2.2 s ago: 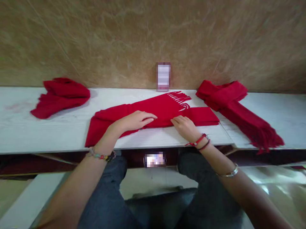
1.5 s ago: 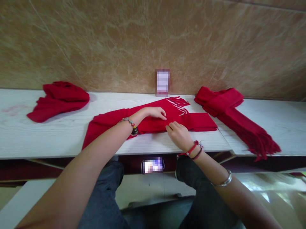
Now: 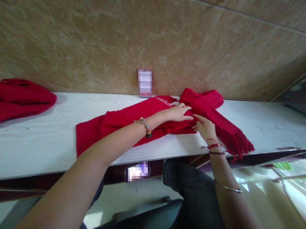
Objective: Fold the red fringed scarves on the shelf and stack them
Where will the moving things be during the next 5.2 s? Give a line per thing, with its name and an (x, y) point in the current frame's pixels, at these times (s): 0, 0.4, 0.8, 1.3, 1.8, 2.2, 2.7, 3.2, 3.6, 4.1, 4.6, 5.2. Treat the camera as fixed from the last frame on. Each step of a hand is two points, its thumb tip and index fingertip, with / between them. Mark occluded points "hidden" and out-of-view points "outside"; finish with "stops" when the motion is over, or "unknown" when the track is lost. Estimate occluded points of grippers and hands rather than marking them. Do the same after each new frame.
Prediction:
red fringed scarf: (139, 114) (139, 116) (132, 112) (137, 116) (134, 116) (137, 116) (137, 117) (138, 121) (139, 121) (134, 124) (120, 126) (117, 128)
left hand: (192, 119)/(191, 110) (162, 124)/(167, 122) (162, 108)/(166, 109) (160, 121)/(168, 121) (154, 118)/(163, 113) (150, 129)/(163, 125) (154, 133)/(165, 127) (176, 131)/(174, 121) (172, 134)/(170, 120) (102, 136)/(99, 122) (50, 132)/(55, 123) (64, 120)/(62, 100)
right hand: (198, 123)/(192, 115) (195, 123)/(187, 118) (198, 121)/(191, 115) (196, 121)/(189, 114) (193, 119)/(187, 112) (192, 124)/(184, 119) (193, 126)/(185, 120) (185, 121)/(179, 116) (182, 118)/(176, 111) (179, 121)/(175, 117) (177, 121)/(173, 117) (158, 126)/(151, 124)

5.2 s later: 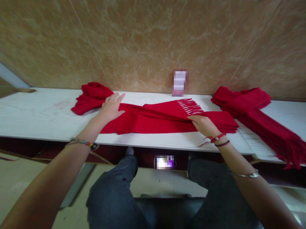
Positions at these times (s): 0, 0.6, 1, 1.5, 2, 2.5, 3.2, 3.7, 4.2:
red fringed scarf: (158, 118) (162, 118) (163, 117) (163, 113) (159, 113) (161, 115) (160, 115) stops
left hand: (124, 109)/(124, 95) (125, 127)/(132, 123) (144, 130)/(152, 120) (168, 129)/(168, 121) (174, 129)/(175, 122) (171, 130)/(177, 124) (174, 125)/(177, 123) (171, 126)/(175, 121) (163, 126)/(170, 119)
right hand: (192, 120)/(185, 118) (194, 128)/(186, 128) (187, 131)/(182, 125) (186, 126)/(187, 119) (202, 120)/(198, 114) (199, 131)/(191, 126) (190, 132)/(186, 125) (195, 124)/(190, 122) (195, 122)/(191, 119)

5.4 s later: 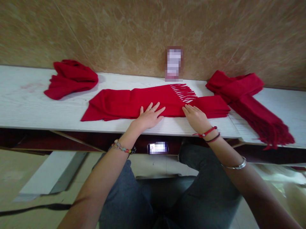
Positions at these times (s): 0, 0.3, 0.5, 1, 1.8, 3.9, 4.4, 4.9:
red fringed scarf: (153, 99) (153, 98) (153, 99) (154, 98) (155, 99) (190, 95) (176, 98) (176, 95)
left hand: (163, 116)/(165, 108) (168, 119)/(166, 108) (168, 118)/(166, 108) (163, 114)/(164, 106) (159, 114)/(156, 105) (221, 67)/(226, 62) (200, 115)/(208, 96) (189, 103)/(195, 101)
right hand: (187, 112)/(182, 108) (182, 113)/(176, 108) (179, 117)/(173, 111) (173, 116)/(173, 108) (181, 112)/(176, 108) (231, 83)/(228, 67) (228, 102)/(222, 93) (224, 103)/(218, 94)

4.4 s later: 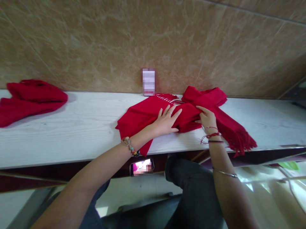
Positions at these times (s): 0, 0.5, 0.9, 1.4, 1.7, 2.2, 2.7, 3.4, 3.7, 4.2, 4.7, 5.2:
red fringed scarf: (153, 114) (152, 111) (155, 121) (154, 115) (155, 117) stops
left hand: (176, 130)/(181, 111) (165, 119)/(170, 116) (167, 99)/(174, 97) (175, 118)/(188, 112) (173, 126)/(188, 120) (177, 128)/(190, 121) (177, 133)/(190, 123) (182, 137)/(191, 125) (181, 137)/(190, 127) (185, 131)/(190, 118) (185, 130)/(189, 121) (183, 128)/(188, 121)
right hand: (200, 115)/(195, 107) (197, 116)/(191, 108) (203, 109)/(197, 104) (210, 113)/(202, 106) (206, 119)/(201, 111) (209, 120)/(201, 113) (195, 116)/(189, 111) (192, 116)/(188, 111) (200, 116)/(196, 112) (204, 116)/(200, 112) (193, 115)/(187, 111) (205, 113)/(198, 107)

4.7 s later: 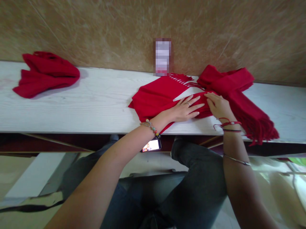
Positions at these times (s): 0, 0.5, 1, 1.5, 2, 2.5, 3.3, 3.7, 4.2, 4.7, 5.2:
red fringed scarf: (165, 98) (165, 99) (165, 99) (165, 98) (164, 97) (165, 99) (166, 101) (165, 101) (146, 108) (146, 109) (124, 102)
left hand: (198, 114)/(203, 104) (196, 112)/(203, 104) (196, 111)/(202, 104) (195, 111)/(202, 104) (193, 109)/(197, 98) (142, 106)/(143, 97) (134, 106)/(146, 97) (133, 106)/(124, 88) (91, 102)/(86, 91) (98, 120)/(100, 101) (43, 51)/(27, 37)
right hand: (209, 99)/(202, 94) (224, 97)/(216, 90) (222, 102)/(216, 98) (218, 102)/(210, 99) (229, 95)/(222, 90) (166, 112)/(161, 104) (168, 116)/(165, 105) (168, 115)/(166, 105) (171, 112)/(167, 104) (174, 113)/(166, 107) (175, 112)/(168, 107)

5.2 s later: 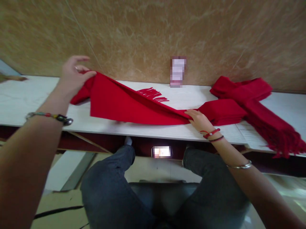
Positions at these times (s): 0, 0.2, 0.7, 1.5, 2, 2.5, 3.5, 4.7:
red fringed scarf: (146, 109) (146, 107) (156, 113) (154, 113) (154, 115) (155, 116) (155, 116) (156, 113)
left hand: (98, 73)/(87, 63) (103, 69)/(99, 62) (127, 109)/(134, 100) (127, 109)/(133, 103) (124, 115)/(132, 111) (129, 117)/(138, 109) (127, 116)/(137, 107) (130, 113)/(140, 109)
right hand: (190, 119)/(182, 114) (189, 119)/(183, 113) (187, 119)/(181, 114) (173, 117)/(167, 114) (177, 120)/(170, 117) (176, 123)/(169, 119) (180, 120)/(170, 114) (175, 121)/(168, 116)

